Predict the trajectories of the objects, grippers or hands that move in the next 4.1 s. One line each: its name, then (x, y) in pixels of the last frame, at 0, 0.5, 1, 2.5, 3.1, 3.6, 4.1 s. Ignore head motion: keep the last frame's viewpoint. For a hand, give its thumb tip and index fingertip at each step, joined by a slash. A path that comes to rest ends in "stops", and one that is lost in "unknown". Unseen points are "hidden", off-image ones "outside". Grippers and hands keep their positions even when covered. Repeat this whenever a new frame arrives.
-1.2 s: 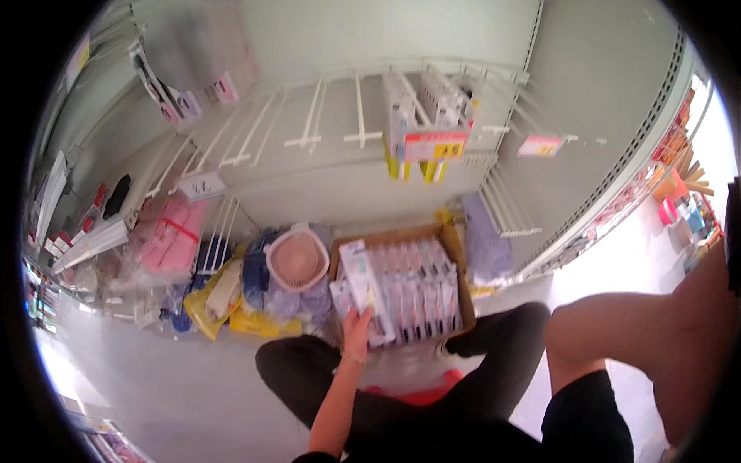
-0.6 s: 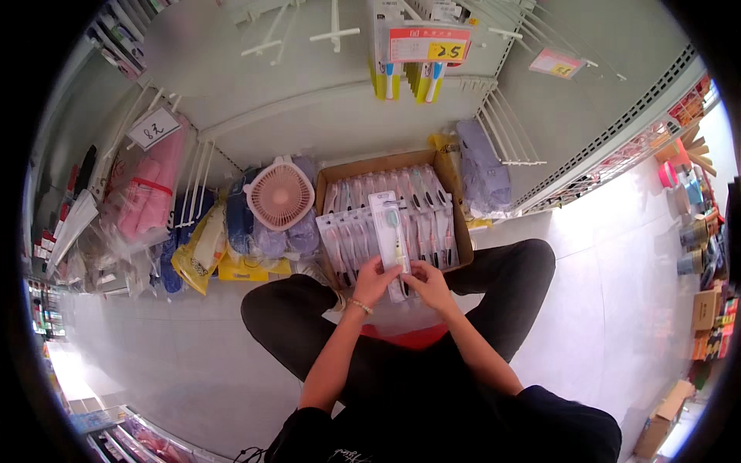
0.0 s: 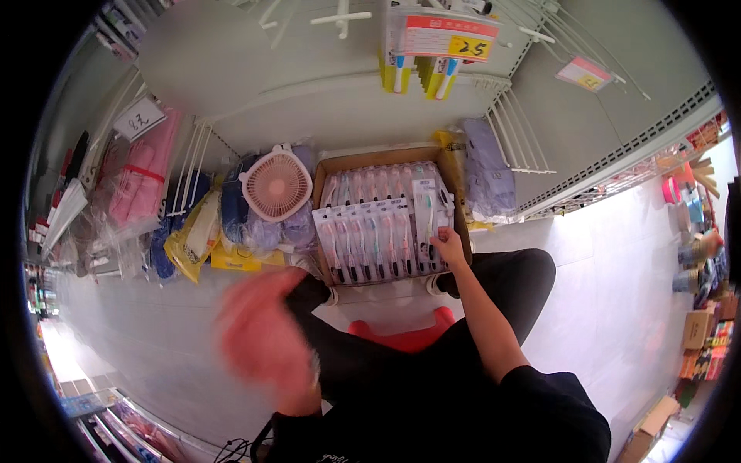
right hand: (430, 240)/(436, 230) (422, 253)/(427, 243) (423, 254)/(430, 248) (413, 261)/(413, 258) (418, 266)/(428, 244) (423, 260)/(426, 245) (424, 262)/(424, 251)

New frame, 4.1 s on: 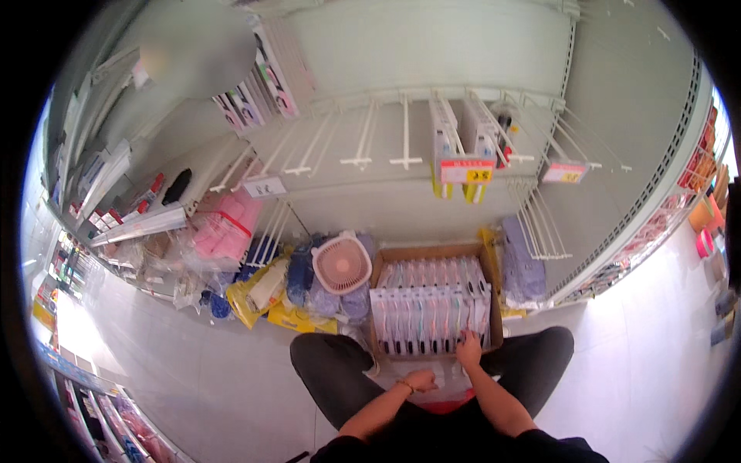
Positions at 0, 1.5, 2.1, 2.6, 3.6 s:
left hand: (434, 384)/(428, 383) (437, 368)/(435, 366) (416, 281)/(419, 282) (319, 257)/(324, 247) (268, 79)/(252, 78)
right hand: (463, 342)/(465, 332) (456, 339)/(455, 337) (462, 332)/(461, 328) (444, 336)/(437, 329) (439, 384)/(434, 378)

